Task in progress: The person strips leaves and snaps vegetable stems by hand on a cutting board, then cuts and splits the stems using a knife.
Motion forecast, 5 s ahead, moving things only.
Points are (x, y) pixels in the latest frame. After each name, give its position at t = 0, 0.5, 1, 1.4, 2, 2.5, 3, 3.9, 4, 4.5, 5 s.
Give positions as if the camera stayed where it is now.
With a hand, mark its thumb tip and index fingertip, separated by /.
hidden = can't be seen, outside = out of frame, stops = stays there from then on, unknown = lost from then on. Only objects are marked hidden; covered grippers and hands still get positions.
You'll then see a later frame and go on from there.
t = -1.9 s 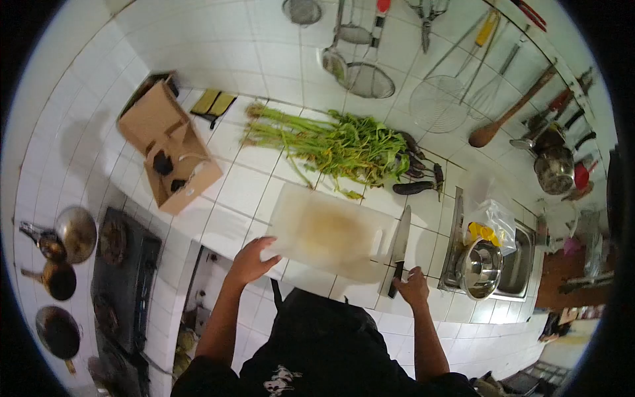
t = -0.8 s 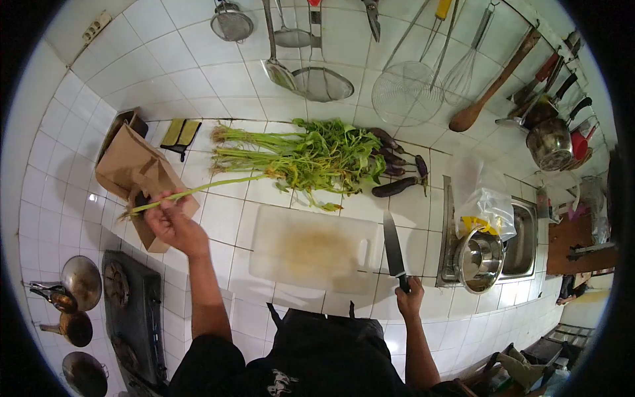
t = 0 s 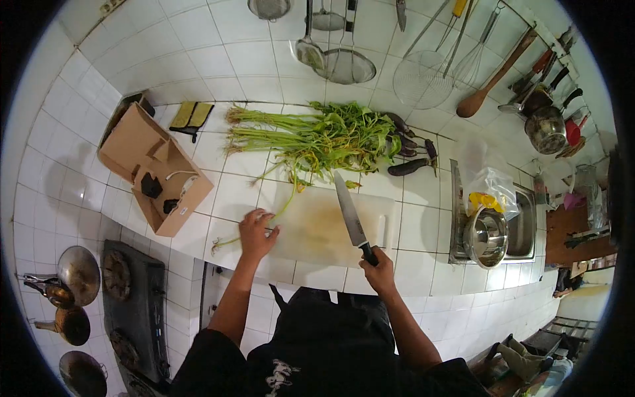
kitchen knife with black handle: (353, 221) (397, 197) (440, 213) (413, 226) (403, 221) (385, 224) stops
long green vegetable stem: (270, 218) (301, 133) (414, 199) (342, 208) (363, 186) (386, 218) (424, 245) (471, 248) (473, 251) (454, 246) (449, 252)
short thin green stem with root: (267, 173) (267, 173) (267, 173) (267, 173) (267, 173) (267, 173) (267, 173) (301, 184) (296, 186) (269, 177) (275, 208)
left hand: (278, 229)/(272, 216) (273, 114)/(272, 115) (373, 212)/(379, 199) (298, 221)/(298, 216) (336, 184)/(335, 175) (375, 217)/(373, 208) (314, 220)/(313, 205) (289, 186)/(290, 185) (277, 184)/(274, 183) (271, 179)/(269, 176) (252, 220)/(253, 217)
right hand: (361, 262)/(366, 260) (392, 244)/(394, 246) (427, 248)/(428, 253) (410, 253)/(415, 254) (400, 247)/(404, 248) (387, 248)/(400, 240) (438, 222)/(426, 239) (467, 258)/(451, 274) (468, 259)/(451, 275) (448, 252)/(435, 270) (440, 257)/(426, 277)

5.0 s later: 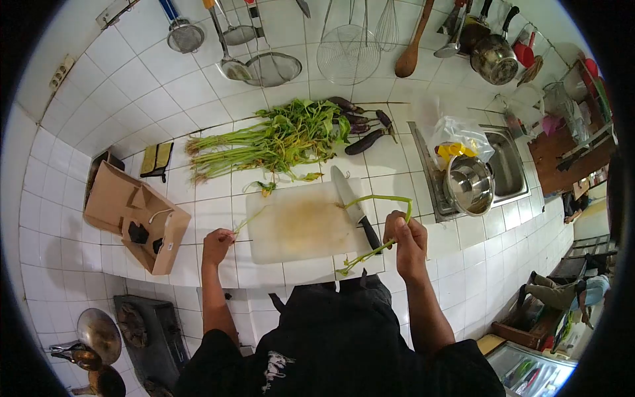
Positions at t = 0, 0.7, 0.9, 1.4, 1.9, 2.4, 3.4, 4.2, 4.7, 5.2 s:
long green vegetable stem: (402, 207) (386, 183) (392, 182) (391, 156) (348, 181) (304, 209) (293, 236) (310, 218) (345, 170) (300, 229)
left hand: (232, 236)/(232, 233) (360, 249)/(368, 242) (355, 233)/(357, 247) (363, 275)/(343, 275) (283, 234)/(290, 247) (306, 243)/(306, 245) (219, 228)/(224, 241) (285, 248)/(301, 254) (304, 271)/(299, 273) (277, 246)/(281, 256)
right hand: (400, 216)/(396, 240) (383, 185)/(383, 209) (392, 181)/(389, 205) (401, 145)/(392, 162) (343, 184)/(332, 202) (299, 224)/(304, 227) (304, 264)/(296, 240) (295, 232)/(299, 231) (348, 179)/(349, 180) (284, 243)/(283, 240)

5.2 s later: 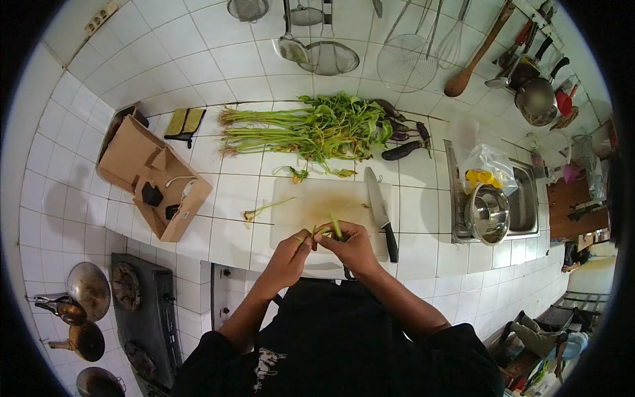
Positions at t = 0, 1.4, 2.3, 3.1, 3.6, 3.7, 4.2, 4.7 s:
kitchen knife with black handle: (380, 213) (380, 213) (380, 213) (380, 213) (380, 213) (380, 213) (394, 217) (379, 224)
long green vegetable stem: (334, 224) (362, 198) (353, 201) (347, 188) (391, 188) (391, 197) stops
left hand: (310, 238)/(310, 248) (284, 233)/(284, 234) (247, 240)/(247, 231) (330, 227)/(328, 222) (333, 222)/(332, 217) (334, 221)/(334, 217) (339, 227)/(339, 222) (335, 224)/(334, 220)
right hand: (318, 236)/(316, 233) (342, 205)/(344, 205) (334, 233)/(340, 228) (365, 184)/(359, 188) (399, 213)/(416, 199) (396, 234)/(415, 220) (399, 243)/(398, 239) (392, 255)/(396, 244)

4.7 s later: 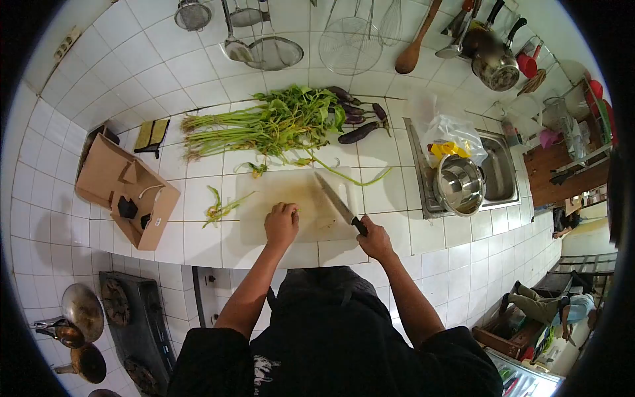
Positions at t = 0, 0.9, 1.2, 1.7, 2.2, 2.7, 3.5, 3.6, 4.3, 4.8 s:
kitchen knife with black handle: (341, 207) (322, 224) (322, 227) (322, 219) (320, 220) (319, 218) (311, 215) (314, 218) stops
right hand: (360, 237)/(362, 225) (337, 250)/(345, 246) (336, 251)/(344, 247) (337, 247)/(344, 242) (334, 247)/(341, 243) (332, 244)/(339, 239) (326, 241)/(332, 236) (328, 243)/(335, 237) stops

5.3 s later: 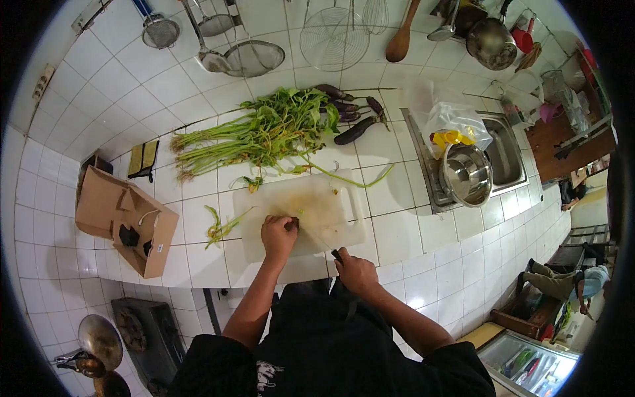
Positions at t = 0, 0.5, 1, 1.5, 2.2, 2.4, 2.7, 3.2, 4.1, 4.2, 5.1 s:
kitchen knife with black handle: (319, 234) (317, 231) (317, 237) (317, 237) (317, 233) (322, 236) (312, 238) (326, 226) (357, 226) (359, 225) (372, 215)
left hand: (292, 224)/(290, 221) (293, 224)/(291, 220) (292, 225)/(289, 221) (292, 224)/(289, 220) (292, 224)/(290, 221) (294, 222)/(291, 218) (285, 238)/(281, 236) (287, 242)/(284, 240) (314, 206)/(311, 202) (313, 203)/(311, 198) (334, 187)/(330, 182)
right hand: (336, 262)/(343, 256) (335, 256)/(342, 250) (334, 262)/(342, 255) (334, 261)/(341, 255) (335, 256)/(342, 251) (339, 258)/(346, 252) (326, 265)/(334, 258) (342, 252)/(350, 246) (367, 258)/(375, 256) (368, 258)/(377, 257) (381, 249)/(389, 247)

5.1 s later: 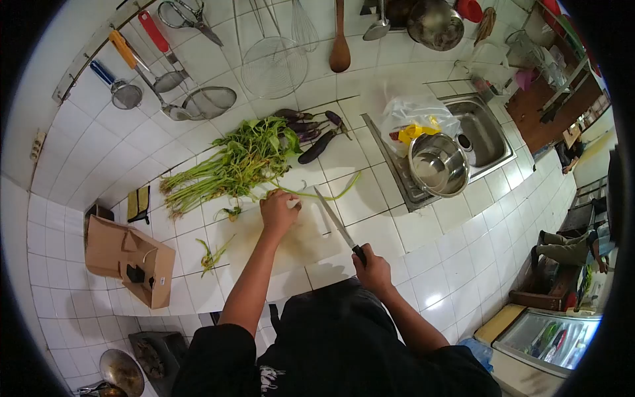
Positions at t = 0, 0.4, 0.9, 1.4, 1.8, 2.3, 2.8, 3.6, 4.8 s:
kitchen knife with black handle: (339, 225) (350, 222) (341, 216) (359, 216) (363, 214) (360, 203) (333, 219) (278, 261) (294, 266)
long green vegetable stem: (321, 197) (321, 197) (321, 197) (321, 197) (326, 190) (263, 132) (266, 227) (266, 253) (269, 220)
left hand: (301, 205)/(297, 200) (302, 188)/(298, 188) (288, 225)/(286, 223) (296, 210)/(295, 201) (297, 193)/(298, 185) (258, 154)/(252, 146) (249, 257)/(246, 253) (242, 281)/(240, 275) (266, 240)/(257, 228)
right hand: (354, 257)/(362, 254) (366, 253)/(374, 249) (360, 242)/(368, 238) (374, 246)/(382, 241) (377, 244)/(385, 240) (374, 234)/(380, 230) (355, 250)/(361, 243) (303, 283)/(309, 274) (305, 296)/(314, 293)

